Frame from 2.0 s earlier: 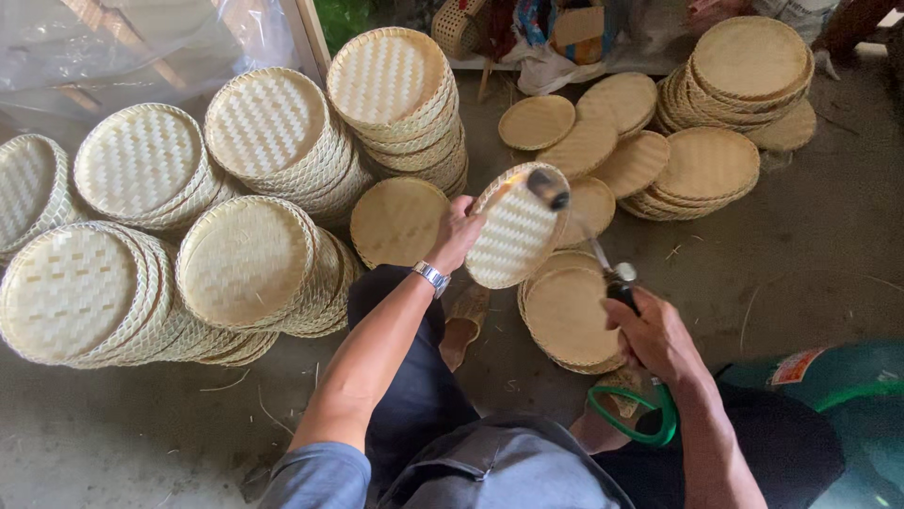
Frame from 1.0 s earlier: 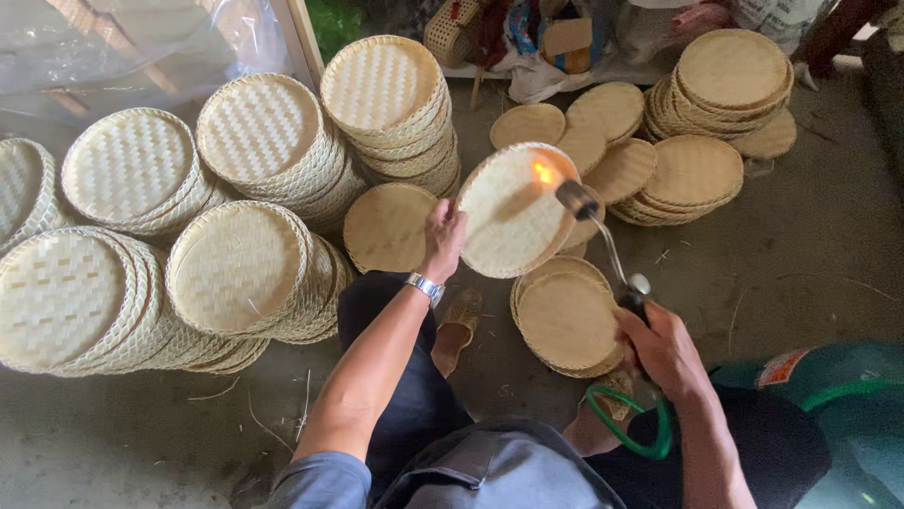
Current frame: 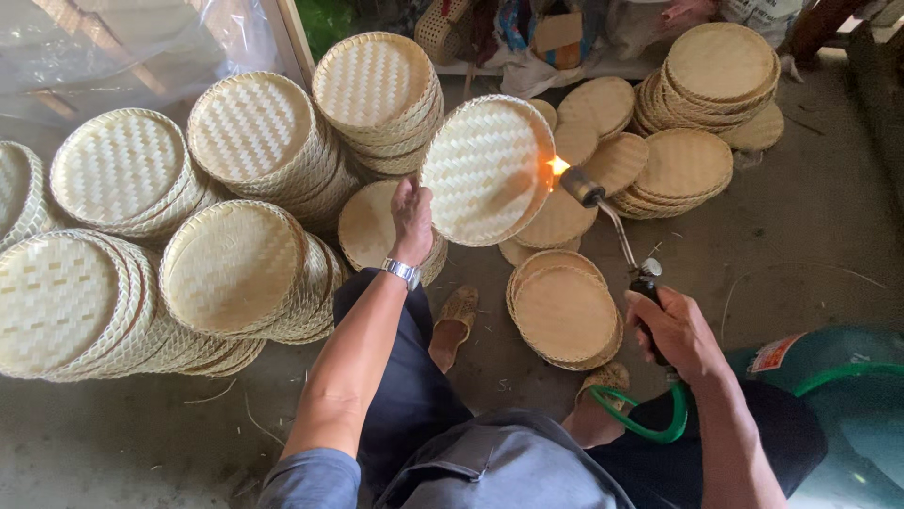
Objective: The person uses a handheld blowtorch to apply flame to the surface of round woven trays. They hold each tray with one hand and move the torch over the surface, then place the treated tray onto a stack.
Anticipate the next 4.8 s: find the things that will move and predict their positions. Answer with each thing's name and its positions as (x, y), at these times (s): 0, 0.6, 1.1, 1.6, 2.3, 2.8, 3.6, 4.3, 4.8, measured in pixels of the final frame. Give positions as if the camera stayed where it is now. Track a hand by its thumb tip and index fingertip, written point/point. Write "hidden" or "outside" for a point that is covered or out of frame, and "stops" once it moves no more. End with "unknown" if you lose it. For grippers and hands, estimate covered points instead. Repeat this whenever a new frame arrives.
gas blowtorch with green hose: (637, 274) (632, 280) (639, 271) (662, 301) (620, 290) (596, 264) (611, 270) (649, 293) (637, 301)
round woven bamboo tray: (487, 170) (483, 184) (480, 192) (489, 175) (479, 198) (476, 222) (499, 206) (482, 169) (471, 148)
left hand: (428, 188)/(426, 188) (418, 182)/(417, 188) (426, 171)/(421, 157) (449, 136)/(462, 123) (473, 169)/(467, 148) (461, 198)/(465, 188) (439, 189)/(447, 180) (402, 167)/(411, 153) (391, 159)/(398, 143)
right hand: (631, 299)/(635, 325) (631, 299)/(633, 325) (638, 292)/(636, 317) (672, 327)/(657, 342) (625, 315)/(622, 340) (598, 284)/(599, 309) (617, 299)/(618, 323) (654, 319)/(644, 334) (639, 332)/(636, 356)

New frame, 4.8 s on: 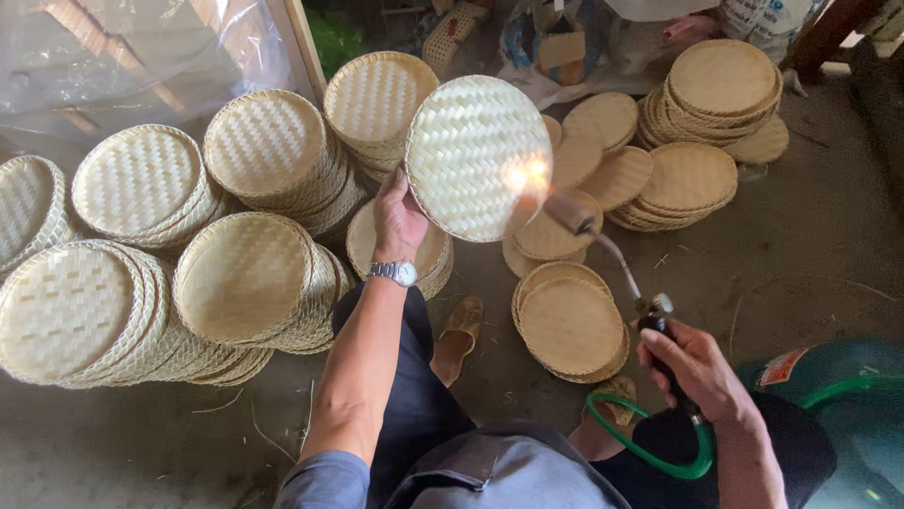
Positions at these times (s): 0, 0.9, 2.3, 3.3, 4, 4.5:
gas blowtorch with green hose: (644, 307) (653, 263) (614, 304) (651, 285) (669, 291) (662, 262)
round woven bamboo tray: (479, 158) (492, 184) (462, 175) (424, 178) (399, 237) (388, 237)
left hand: (402, 170)/(409, 155) (414, 181)/(420, 172) (428, 182)/(429, 171) (401, 205)/(403, 194) (417, 281)/(422, 277) (417, 247)/(418, 225)
right hand: (647, 338)/(644, 362) (654, 289)/(650, 313) (624, 325)/(632, 354) (654, 305)/(653, 324) (670, 309)/(666, 316) (657, 276)/(658, 292)

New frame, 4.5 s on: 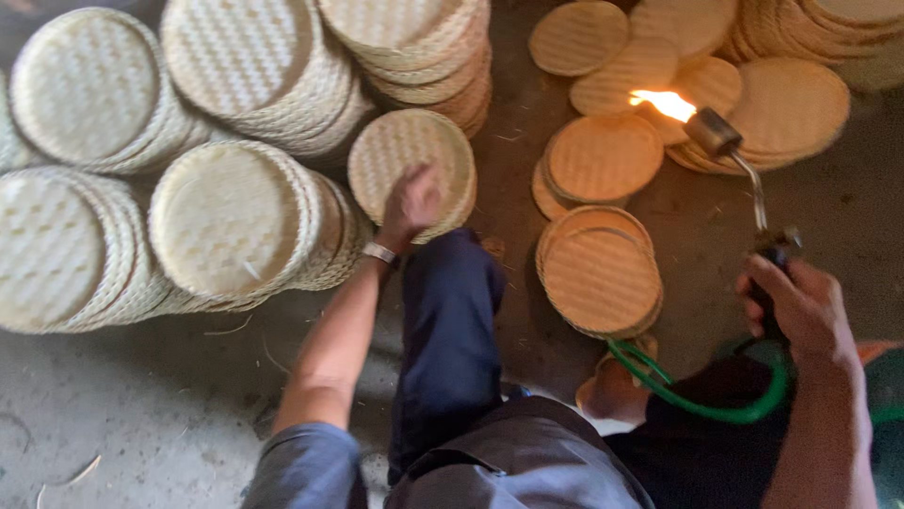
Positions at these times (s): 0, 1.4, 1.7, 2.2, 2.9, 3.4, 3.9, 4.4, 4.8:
gas blowtorch with green hose: (766, 242) (771, 215) (772, 214) (789, 215) (786, 223) (799, 203) (820, 186) (820, 224) (807, 208)
round woven bamboo tray: (605, 157) (593, 148) (591, 145) (610, 264) (623, 275) stops
round woven bamboo tray: (554, 195) (554, 195) (554, 195) (554, 195) (576, 176) (579, 150) (595, 166) (658, 209) (635, 230)
left hand: (437, 188)/(439, 160) (563, 171)/(542, 181) (557, 173)/(544, 176) (550, 259)/(536, 250) (536, 188)/(544, 198) (551, 135)/(556, 135) (618, 220)/(617, 211) (666, 328)/(681, 295) (544, 154)/(536, 129)
right hand: (754, 261)/(747, 279) (757, 241)/(738, 252) (756, 239)/(742, 253) (768, 242)/(755, 258) (770, 246)/(756, 255) (778, 229)/(761, 250) (778, 218)/(777, 245) (757, 248)/(767, 263) (754, 248)/(767, 254)

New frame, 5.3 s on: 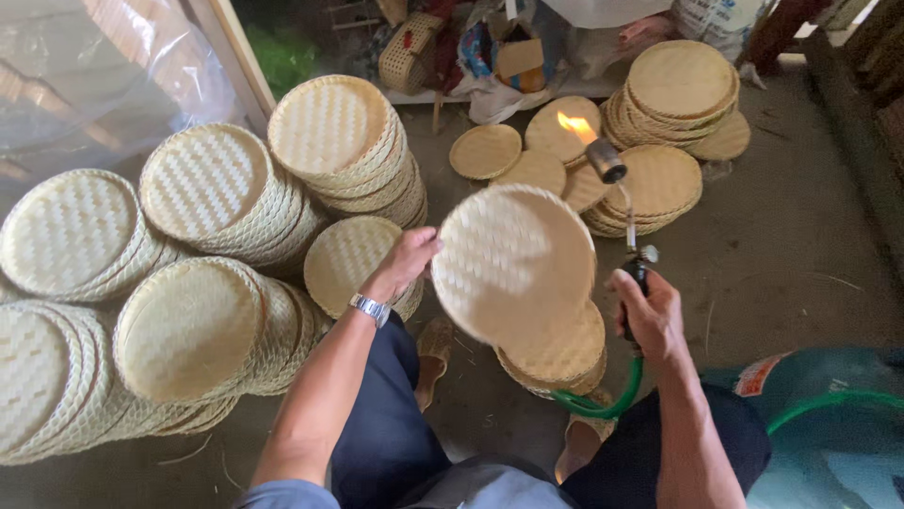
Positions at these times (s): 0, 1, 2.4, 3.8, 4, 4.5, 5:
gas blowtorch with green hose: (633, 254) (574, 258) (565, 300) (508, 226) (534, 233) (579, 243) (562, 300)
round woven bamboo tray: (513, 266) (452, 205) (436, 171) (459, 187) (449, 178) (444, 167) (423, 161)
left hand: (443, 242)/(449, 249) (409, 214)/(406, 215) (394, 209)/(401, 212) (409, 210)/(407, 221) (403, 209)/(407, 214) (401, 205)/(405, 212) (390, 208)/(395, 208)
right hand: (619, 278)/(616, 292) (572, 279)/(573, 304) (565, 324)/(571, 350) (510, 247)/(522, 274) (530, 256)/(537, 283) (573, 265)/(577, 291) (565, 319)/(571, 347)

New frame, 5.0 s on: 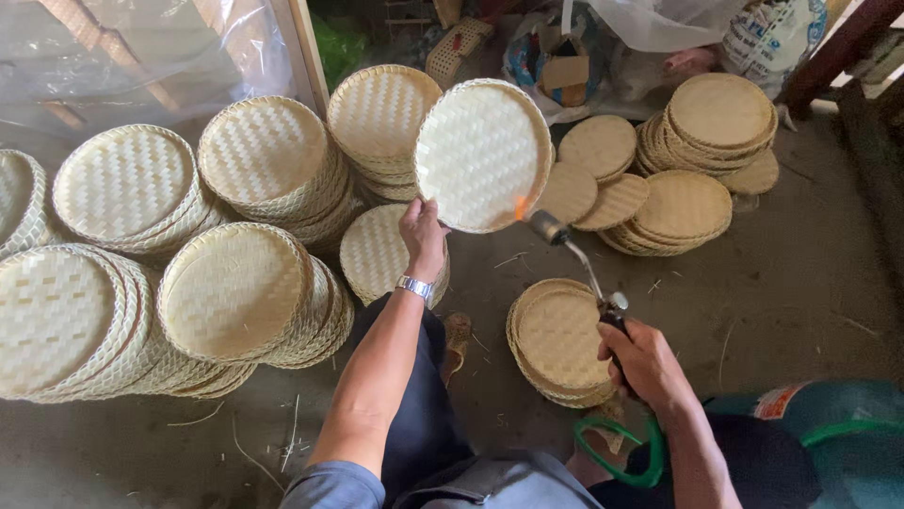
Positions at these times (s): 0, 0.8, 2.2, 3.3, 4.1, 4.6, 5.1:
gas blowtorch with green hose: (603, 304) (629, 268) (697, 283) (674, 295) (616, 306) (624, 298) (606, 287)
round woven bamboo tray: (483, 156) (498, 171) (592, 270) (520, 270) (497, 240) (499, 224) (518, 223)
left hand: (434, 200)/(440, 201) (441, 211)/(448, 215) (503, 338)/(501, 338) (482, 239)/(475, 243) (455, 227)/(447, 232) (445, 221)/(436, 227) (461, 228)/(455, 236)
right hand: (606, 322)/(608, 351) (620, 286)/(618, 314) (667, 309)/(674, 311) (669, 313)/(657, 335) (611, 324)/(614, 350) (623, 322)/(624, 349) (609, 311)/(610, 334)

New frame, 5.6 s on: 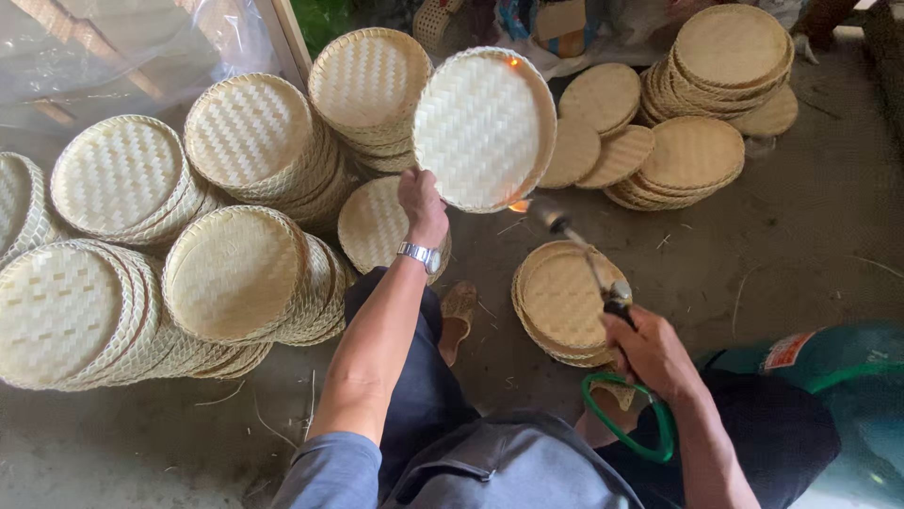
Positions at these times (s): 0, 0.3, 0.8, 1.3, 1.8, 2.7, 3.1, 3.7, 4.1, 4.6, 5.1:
gas blowtorch with green hose: (609, 296) (624, 274) (635, 271) (647, 268) (650, 264) (652, 290) (620, 273) (625, 259) (617, 267) (593, 290) (601, 300)
round woven bamboo tray: (484, 130) (481, 137) (481, 147) (482, 156) (483, 169) (493, 177) (487, 188) (488, 205) (503, 200) (496, 176) (463, 143)
left hand: (430, 172)/(428, 178) (423, 172)/(425, 172) (412, 168)/(413, 177) (412, 148)/(412, 158) (428, 142)/(427, 128) (483, 136)/(492, 115) (476, 171)/(470, 154) (449, 188)/(454, 181) (456, 191)/(459, 183) (449, 178)/(457, 170) (397, 165)/(409, 154)
right hand: (608, 320)/(615, 346) (621, 297)/(627, 326) (636, 288)/(641, 317) (650, 287)/(648, 316) (652, 287)/(649, 316) (663, 313)/(658, 341) (626, 296)/(627, 326) (631, 286)/(627, 308) (625, 290)/(623, 318) (603, 311)/(608, 339) (611, 318)/(614, 348)

